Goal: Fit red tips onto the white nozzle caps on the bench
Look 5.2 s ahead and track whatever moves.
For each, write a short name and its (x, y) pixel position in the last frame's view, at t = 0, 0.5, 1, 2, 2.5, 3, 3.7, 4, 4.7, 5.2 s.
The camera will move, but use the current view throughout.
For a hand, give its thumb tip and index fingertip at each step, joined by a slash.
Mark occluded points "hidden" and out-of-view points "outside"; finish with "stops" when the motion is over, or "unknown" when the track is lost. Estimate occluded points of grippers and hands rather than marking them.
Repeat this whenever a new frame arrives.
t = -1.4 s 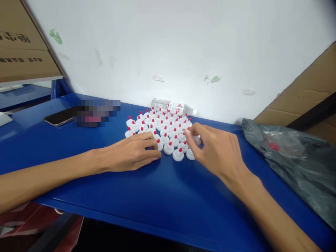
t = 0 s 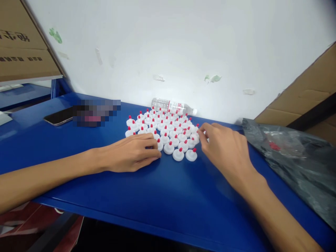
right hand: (203, 132)/(204, 137) (198, 134)/(199, 139) (193, 136)/(197, 138) (201, 139)/(200, 140) (184, 142)/(186, 141) (183, 143)/(185, 144) stops

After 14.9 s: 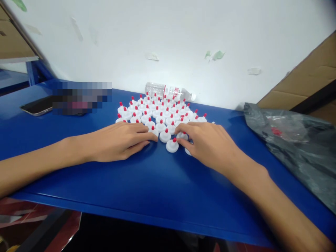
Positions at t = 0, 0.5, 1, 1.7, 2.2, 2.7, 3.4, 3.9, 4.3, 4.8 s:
left hand: (146, 144)/(157, 143) (146, 144)/(157, 143) (147, 144)/(157, 144) (147, 144)/(157, 143) (146, 144)/(157, 142) (147, 144)/(157, 144) (146, 142)/(155, 147) stops
right hand: (181, 138)/(178, 135) (177, 135)/(175, 127) (177, 137)/(174, 133) (176, 139)/(174, 136) (176, 139)/(175, 137) (175, 139)/(174, 137) (175, 139)/(174, 138) (175, 139)/(174, 137) (175, 140)/(175, 139) (176, 141)/(176, 140)

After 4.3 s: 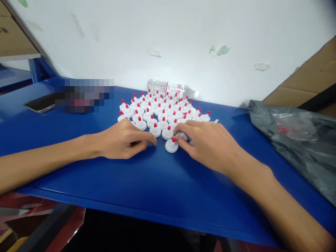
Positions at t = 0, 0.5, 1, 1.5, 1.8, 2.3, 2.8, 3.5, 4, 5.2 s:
left hand: (147, 139)/(155, 146) (148, 140)/(156, 146) (143, 134)/(152, 142) (147, 137)/(155, 142) (145, 136)/(145, 137) (149, 136)/(151, 136) (149, 138)/(152, 138) (148, 142)/(153, 142) (143, 146)/(145, 153) (148, 144)/(148, 151)

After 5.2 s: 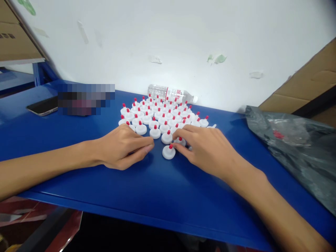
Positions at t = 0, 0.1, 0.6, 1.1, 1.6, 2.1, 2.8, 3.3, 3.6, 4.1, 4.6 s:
small red tip: hidden hidden hidden hidden hidden hidden hidden hidden hidden (147, 141) (143, 150)
left hand: (148, 148)/(148, 154) (148, 148)/(148, 154) (149, 147)/(146, 155) (151, 147)/(148, 153) (151, 148)/(148, 153) (152, 148)/(149, 153) (151, 149)/(149, 153) (151, 150)/(150, 154) (151, 150)/(149, 153) (152, 155)/(147, 153) (149, 146)/(145, 148)

